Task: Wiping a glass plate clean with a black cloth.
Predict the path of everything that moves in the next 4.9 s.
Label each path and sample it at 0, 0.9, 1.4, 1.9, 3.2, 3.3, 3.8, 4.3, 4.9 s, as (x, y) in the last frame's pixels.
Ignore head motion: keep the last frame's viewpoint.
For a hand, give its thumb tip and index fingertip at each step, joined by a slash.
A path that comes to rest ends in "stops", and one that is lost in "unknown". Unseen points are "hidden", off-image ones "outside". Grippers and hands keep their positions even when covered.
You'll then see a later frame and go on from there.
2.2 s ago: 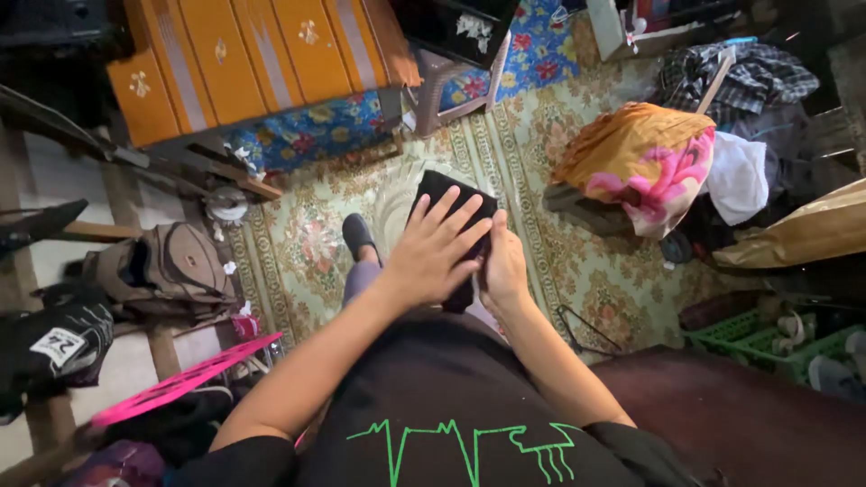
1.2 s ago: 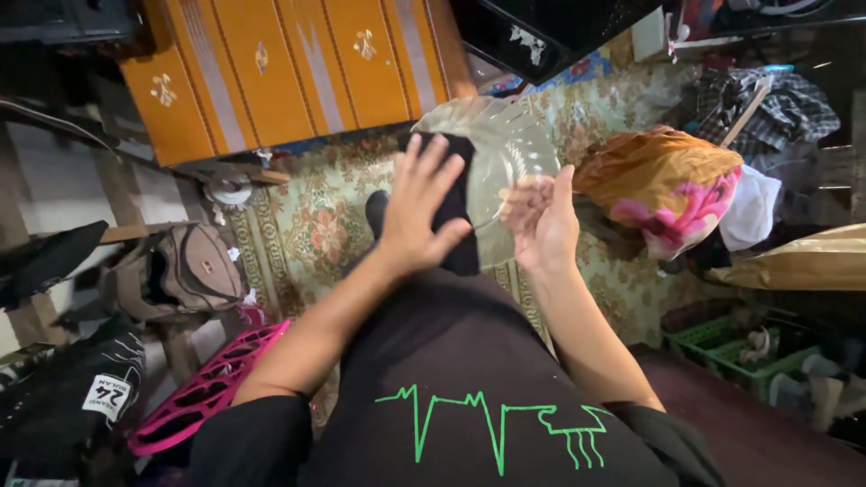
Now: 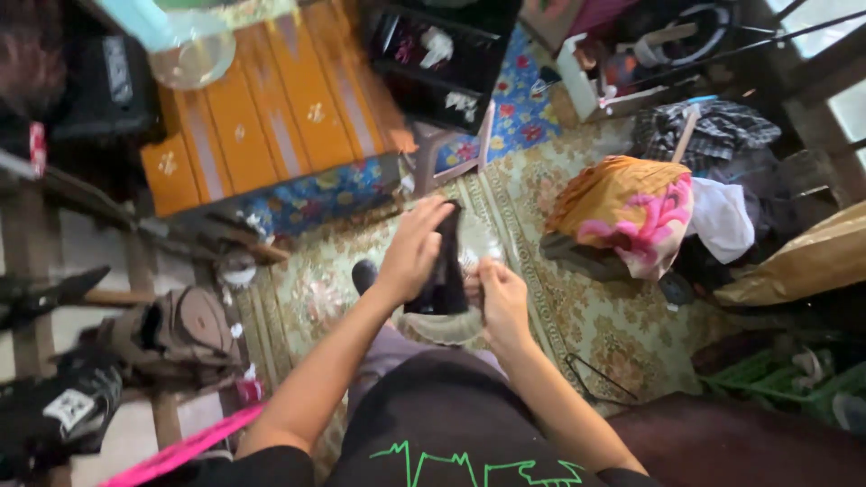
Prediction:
black cloth: (440, 264) (392, 245) (340, 208) (449, 242) (351, 258) (380, 260) (357, 208) (369, 220) (401, 236)
clear glass plate with fluted rim: (451, 275) (454, 221) (419, 173) (415, 208) (394, 263) (377, 252) (359, 231) (359, 202) (384, 228)
left hand: (443, 243)/(452, 210) (394, 163)/(424, 157) (311, 125)/(352, 103) (475, 270)/(468, 197) (385, 273)/(366, 229) (405, 281)/(392, 233) (388, 227)/(373, 181) (386, 247)/(383, 203) (435, 269)/(426, 222)
right hand: (488, 262)/(477, 276) (519, 213)/(517, 193) (467, 199)/(469, 168) (503, 210)/(472, 190) (460, 242)/(432, 234) (441, 228)/(417, 223) (433, 188)/(405, 201) (417, 169)/(395, 172) (448, 196)/(424, 201)

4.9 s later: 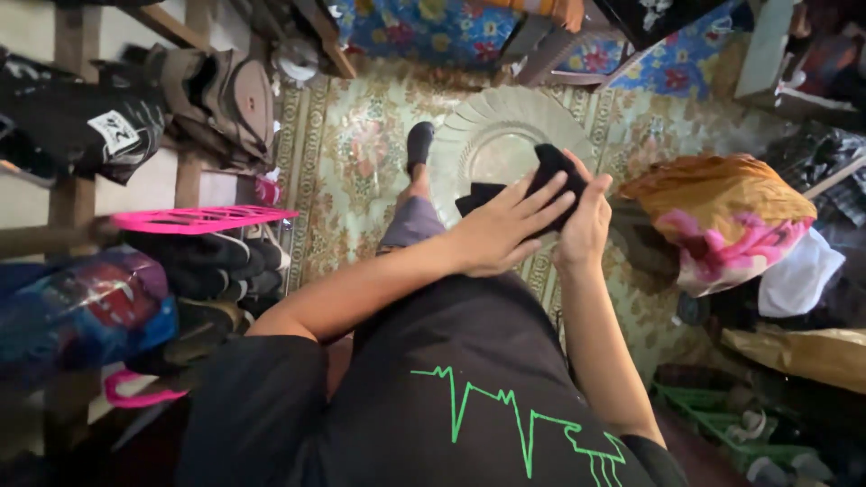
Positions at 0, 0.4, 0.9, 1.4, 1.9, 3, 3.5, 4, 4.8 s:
black cloth: (530, 192) (509, 165) (529, 200) (522, 166) (586, 136) (595, 282) (597, 245) (595, 167) (594, 286)
clear glass plate with fluted rim: (509, 165) (488, 195) (481, 198) (508, 167) (526, 138) (554, 257) (544, 266) (547, 224) (572, 250)
left hand: (539, 247)/(572, 198) (536, 218)/(544, 160) (532, 253)/(565, 209) (515, 230)/(547, 186) (575, 193)/(620, 139) (568, 331)/(612, 296) (575, 297)/(621, 268) (582, 232)/(627, 194) (547, 193)/(574, 202)
right hand: (608, 185)/(567, 165) (591, 197)/(551, 177) (602, 221)/(552, 185) (607, 194)/(565, 165) (649, 162)/(600, 128) (663, 309)/(617, 254) (669, 314)/(610, 253) (667, 274)/(612, 207) (634, 269)/(637, 233)

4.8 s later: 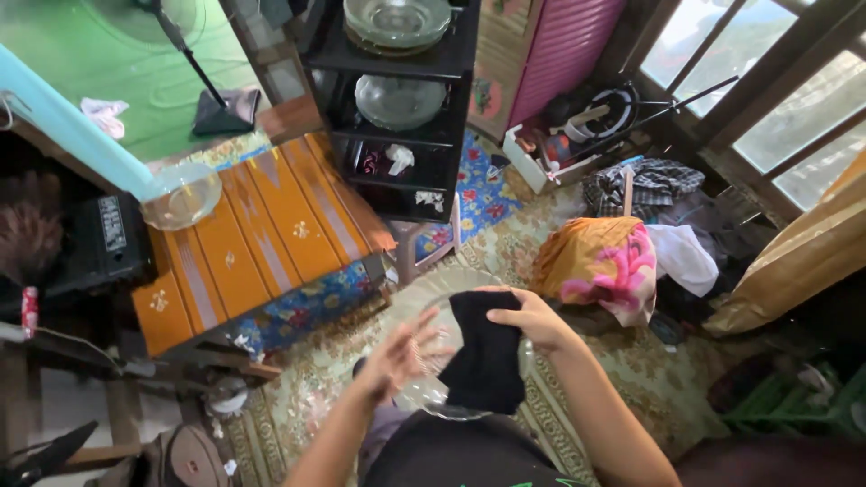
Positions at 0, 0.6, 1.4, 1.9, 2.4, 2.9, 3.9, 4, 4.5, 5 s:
black cloth: (484, 349) (531, 317) (559, 281) (505, 253) (447, 220) (394, 198) (298, 221) (304, 210) (329, 247) (526, 317)
clear glass plate with fluted rim: (453, 341) (555, 323) (537, 308) (488, 272) (439, 246) (407, 232) (319, 226) (323, 233) (320, 225) (472, 301)
left hand: (403, 325)/(434, 311) (512, 338)/(518, 297) (511, 322)/(506, 275) (457, 282)/(462, 242) (407, 244)/(421, 226) (368, 226)/(386, 213) (285, 241)/(295, 219) (282, 245)/(289, 223) (268, 235)/(296, 221) (413, 279)/(411, 238)
right hand: (490, 318)/(476, 296) (506, 360)/(527, 311) (537, 294)/(562, 264) (487, 269)/(506, 229) (431, 238)/(448, 197) (383, 225)/(394, 178) (304, 252)/(296, 211) (301, 237)/(299, 187) (363, 288)/(326, 257) (532, 340)/(537, 320)

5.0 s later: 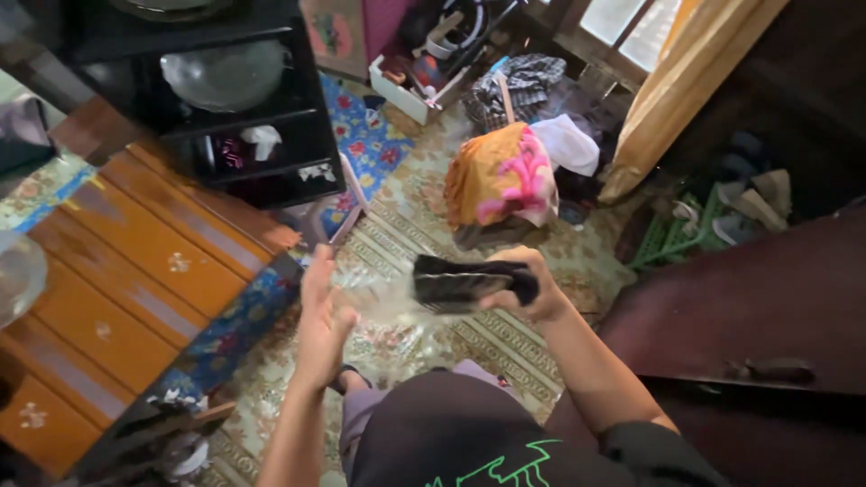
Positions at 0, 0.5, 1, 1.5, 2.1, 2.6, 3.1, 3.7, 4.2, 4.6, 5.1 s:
black cloth: (471, 283) (557, 254) (462, 312) (324, 348) (311, 305) (394, 298) (444, 323) (441, 316) (367, 290) (389, 258) (446, 254)
clear glass plate with fluted rim: (413, 294) (487, 282) (443, 325) (339, 315) (307, 294) (391, 301) (433, 315) (428, 303) (364, 279) (362, 243) (386, 254)
left hand: (340, 306)/(319, 252) (450, 313)/(466, 294) (414, 358)/(434, 328) (308, 384)/(334, 367) (300, 334)/(325, 305) (383, 341)/(390, 323) (421, 350)/(421, 318) (423, 343)/(418, 309) (357, 307)/(367, 299) (366, 301)/(359, 270) (383, 319)/(323, 266)
right hand: (484, 304)/(482, 282) (562, 291)/(560, 238) (468, 319)/(455, 270) (341, 370)/(314, 336) (316, 331)/(300, 297) (391, 325)/(372, 291) (443, 340)/(432, 296) (444, 342)/(444, 280) (378, 309)/(362, 279) (405, 231)/(368, 228) (453, 240)/(435, 231)

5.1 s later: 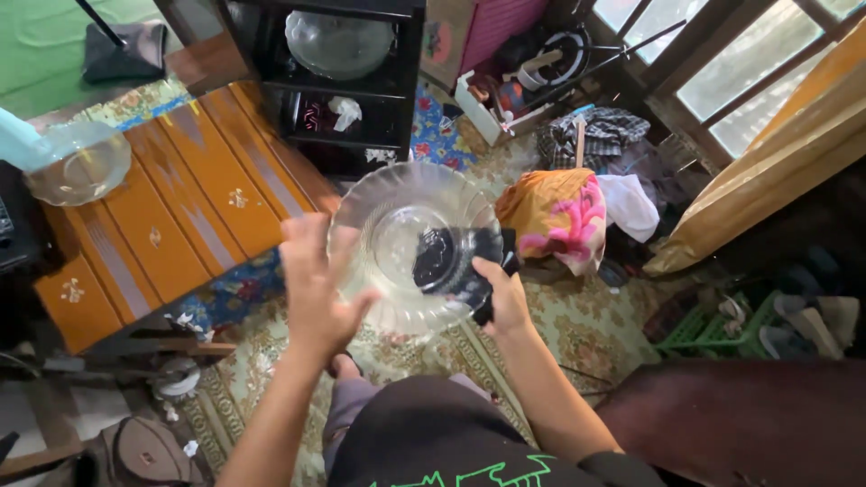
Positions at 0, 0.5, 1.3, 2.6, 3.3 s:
black cloth: (467, 266) (516, 293) (406, 324) (407, 263) (415, 309)
clear glass plate with fluted rim: (413, 248) (413, 301) (426, 307) (397, 294) (412, 314)
left hand: (392, 300)/(356, 233) (350, 321)/(371, 281) (377, 332)/(385, 308) (359, 301)/(357, 276) (391, 321)/(385, 300)
right hand: (478, 255)/(464, 243) (505, 315)/(527, 273) (426, 385)/(388, 331) (402, 300)/(393, 251) (401, 374)/(407, 300)

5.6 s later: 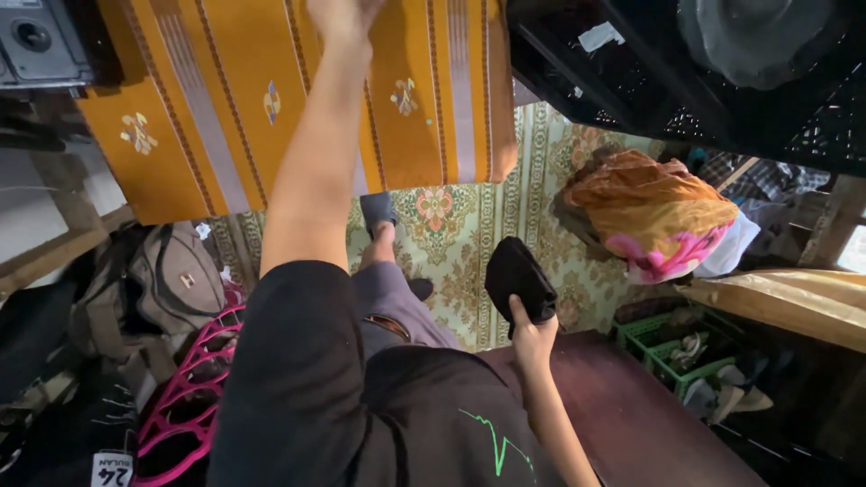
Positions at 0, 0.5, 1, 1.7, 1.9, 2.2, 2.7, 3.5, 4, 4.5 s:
black cloth: (520, 281) (522, 288) (555, 379) (607, 392) (639, 385) (654, 336) (662, 314) (658, 411) outside outside
clear glass plate with scalloped edge: (760, 32) (760, 32) (760, 32) (760, 32) (760, 32) (760, 32) (704, 184) (620, 407) (519, 445) outside
right hand: (515, 298)/(522, 284) (529, 313)/(529, 281) (553, 408)/(533, 355) (607, 396)/(577, 362) (654, 403)/(636, 358) (672, 361)/(660, 318) (683, 334)/(669, 293) (722, 451)/(696, 391) outside/(662, 476) outside

